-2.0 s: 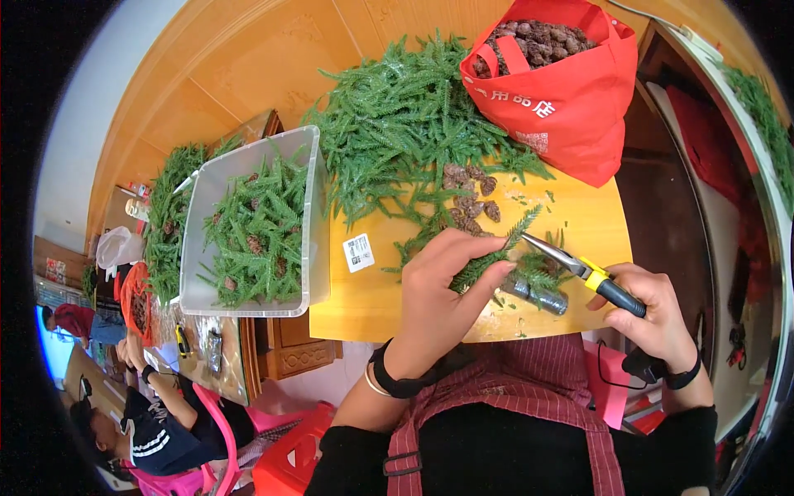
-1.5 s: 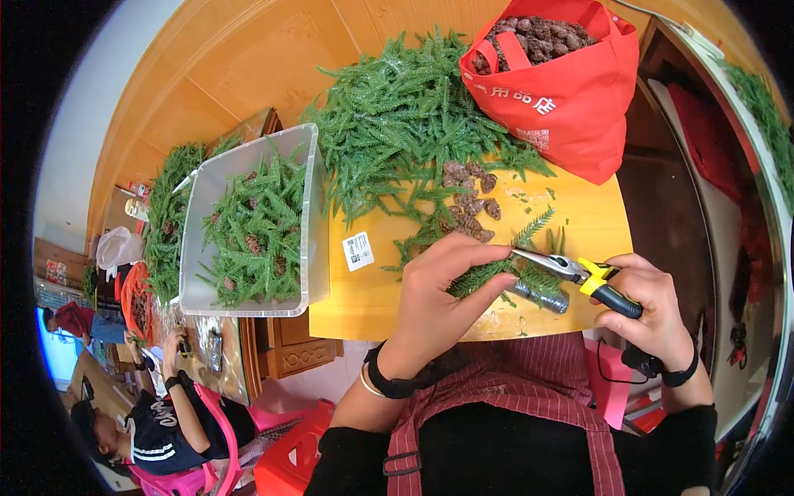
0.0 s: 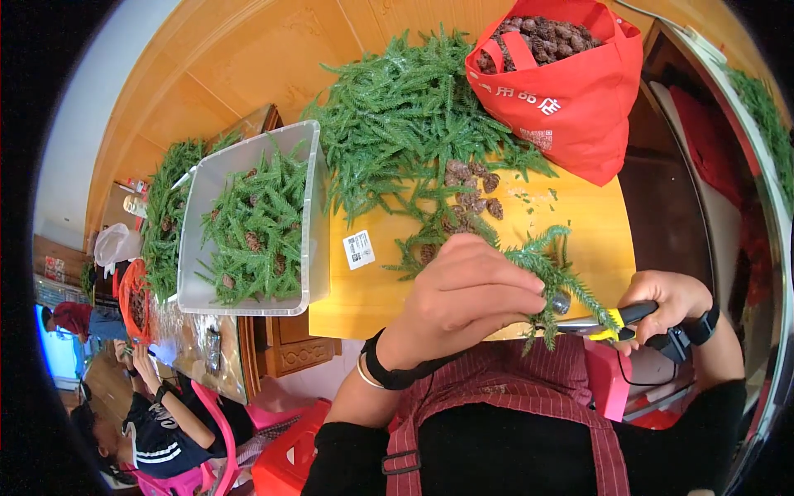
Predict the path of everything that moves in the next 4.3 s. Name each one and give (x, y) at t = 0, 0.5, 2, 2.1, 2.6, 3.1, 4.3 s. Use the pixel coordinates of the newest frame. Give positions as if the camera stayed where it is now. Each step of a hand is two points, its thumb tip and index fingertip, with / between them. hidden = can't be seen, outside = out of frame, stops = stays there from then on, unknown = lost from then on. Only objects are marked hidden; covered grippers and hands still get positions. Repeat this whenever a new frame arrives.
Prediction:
yellow and black needle-nose pliers: (600, 325) (592, 315) (578, 280) (580, 281) (581, 280) (583, 278) (593, 292)
small green artificial pine wreath: (536, 270) (525, 275) (502, 282) (503, 282) (504, 282) (506, 282) (505, 293)
left hand: (524, 313)/(535, 303) (507, 295)/(513, 287) (507, 291)/(508, 268) (508, 290)/(509, 268) (510, 286)/(512, 265) (507, 291)/(508, 270) (514, 316)/(506, 295)
right hand: (634, 344)/(628, 345) (636, 339)/(609, 354) (591, 323)/(615, 297) (591, 323)/(617, 298) (592, 319)/(625, 301) (589, 329)/(618, 295) (606, 322)/(634, 293)

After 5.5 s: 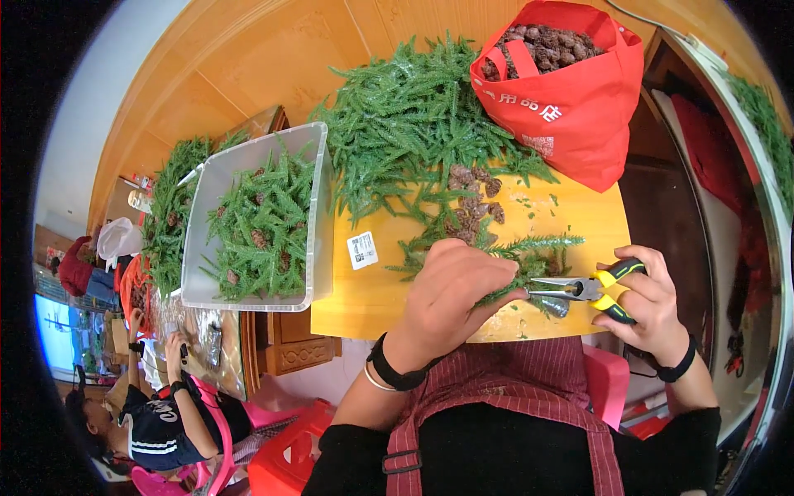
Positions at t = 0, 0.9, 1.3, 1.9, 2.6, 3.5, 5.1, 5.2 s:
yellow and black needle-nose pliers: (594, 289) (586, 290) (583, 288) (575, 278) (632, 230) (586, 218) (592, 213) (592, 213)
small green artificial pine wreath: (511, 273) (510, 270) (510, 272) (500, 268) (256, 249) hidden hidden hidden
small green artificial pine wreath: hidden hidden hidden hidden (544, 268) (544, 268) (530, 255) (530, 255)
left hand: (521, 298)/(506, 279) (524, 297)/(510, 275) (522, 291)/(511, 271) (509, 277)/(501, 261) (233, 234)/(225, 225) (482, 275)/(485, 251) (519, 266)/(516, 236) (519, 267)/(515, 239)
right hand: (594, 327)/(622, 301) (582, 329)/(606, 303) (579, 333)/(602, 307) (578, 332)/(604, 301) (640, 272)/(632, 259) (597, 257)/(603, 250) (583, 234)/(585, 226) (585, 233)/(586, 228)

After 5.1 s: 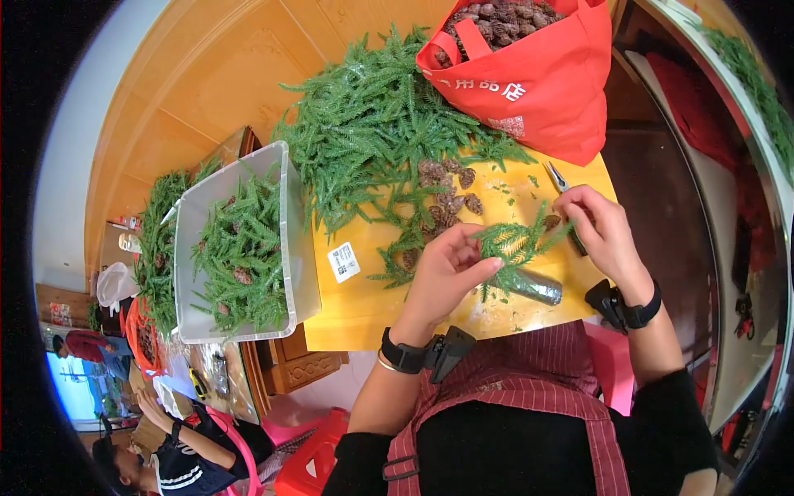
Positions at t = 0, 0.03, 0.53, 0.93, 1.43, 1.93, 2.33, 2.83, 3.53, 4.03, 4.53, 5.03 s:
small green artificial pine wreath: (511, 247) (511, 247) (517, 239) (506, 269) (504, 280) (503, 273) (498, 271) (496, 266) (493, 272) stops
left hand: (500, 261)/(494, 229) (500, 262)/(494, 232) (521, 287)/(510, 256) (514, 286)/(494, 217) (506, 284)/(504, 255) (499, 265)/(491, 251) (493, 270)/(485, 245) (489, 269)/(475, 217) (480, 259)/(480, 250) (474, 252)/(476, 253) (470, 247)/(480, 252) (476, 251)/(488, 255)
right hand: (568, 216)/(568, 207) (569, 215)/(569, 209) (525, 267)/(532, 236) (525, 284)/(516, 254) (529, 285)/(517, 258) (521, 285)/(515, 252) (517, 273)/(511, 242) (517, 275)/(511, 241) (519, 269)/(518, 247) (511, 279)/(507, 256) (518, 268)/(508, 244) (517, 281)/(498, 249)

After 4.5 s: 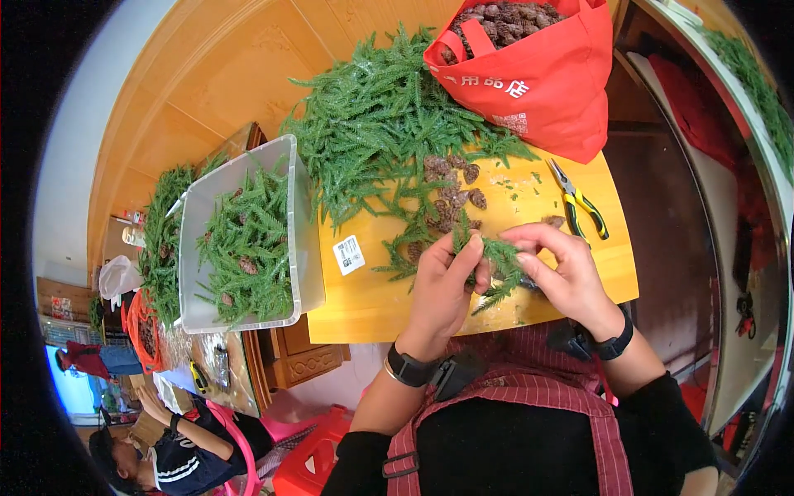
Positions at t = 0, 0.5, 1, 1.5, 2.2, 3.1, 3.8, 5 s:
left hand: (475, 237)/(484, 242) (480, 242)/(491, 246) (485, 241)/(489, 246) (489, 244)/(488, 244) (488, 249)/(492, 248) (497, 258)/(501, 257) (490, 251)/(492, 245) (490, 263)/(502, 236)
right hand: (521, 258)/(511, 235) (520, 271)/(501, 239) (522, 260)/(520, 246) (524, 250)/(516, 244) (518, 265)/(519, 245) (512, 268)/(511, 247) (519, 257)/(515, 247) (521, 262)/(500, 250)

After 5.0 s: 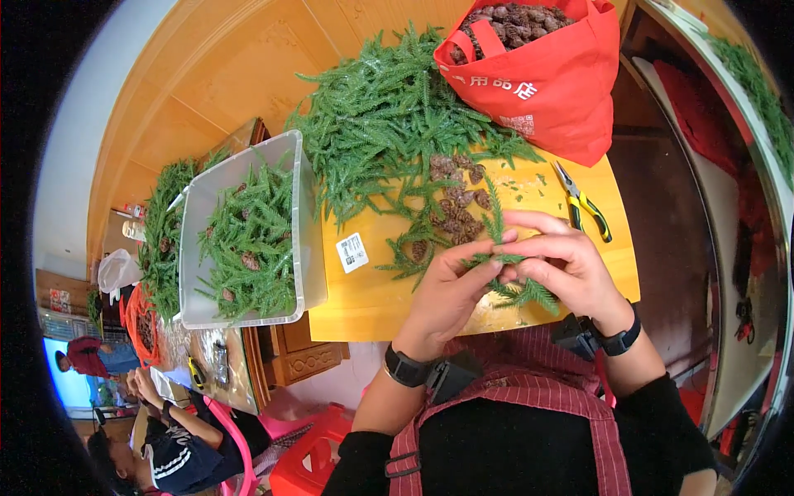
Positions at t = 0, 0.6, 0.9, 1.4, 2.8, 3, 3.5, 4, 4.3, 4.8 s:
left hand: (496, 263)/(508, 237) (504, 259)/(510, 233) (496, 254)/(513, 231) (502, 254)/(515, 232) (507, 270)/(505, 251) (506, 265)/(505, 249) (504, 249)/(503, 242) (500, 245)/(497, 240) (509, 261)/(505, 252) (511, 268)/(512, 260)
right hand: (527, 263)/(506, 250) (535, 255)/(513, 243) (540, 256)/(518, 244) (541, 267)/(519, 255) (524, 264)/(533, 258) (523, 265)/(521, 249) (527, 257)/(523, 236) (533, 255)/(521, 255) (531, 260)/(530, 255) (524, 284)/(543, 273)

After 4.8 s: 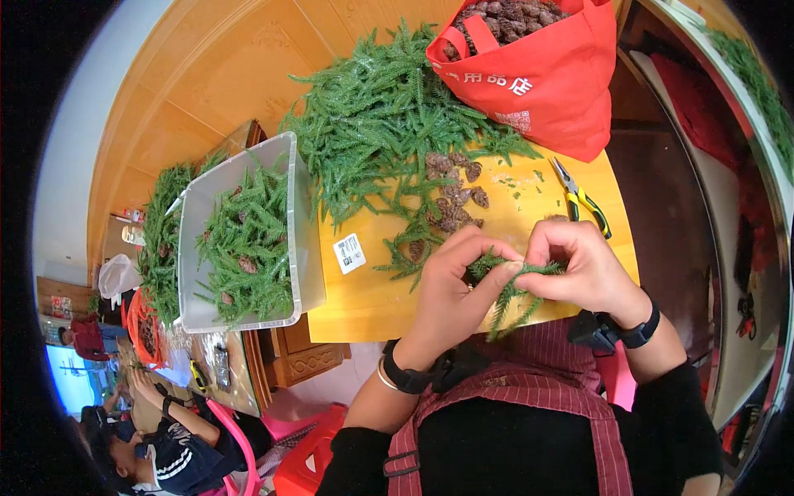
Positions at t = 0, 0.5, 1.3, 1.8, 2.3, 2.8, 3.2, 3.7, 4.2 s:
small green artificial pine wreath: (506, 280) (495, 257) (499, 258) (500, 258) (501, 258) (491, 266) (492, 274) stops
left hand: (508, 267)/(508, 260) (501, 248)/(499, 241) (487, 266)/(484, 253) (485, 261)/(482, 252) (482, 263)/(479, 258) (478, 254)/(475, 251) (489, 256)/(484, 250) (488, 263)/(483, 255) (493, 267)/(488, 260)
right hand: (521, 284)/(540, 272) (521, 248)/(535, 245) (517, 273)/(508, 256) (514, 262)/(508, 243) (508, 264)/(511, 252) (510, 266)/(506, 248) (511, 263)/(511, 253) (519, 264)/(507, 261) (511, 283)/(519, 273)

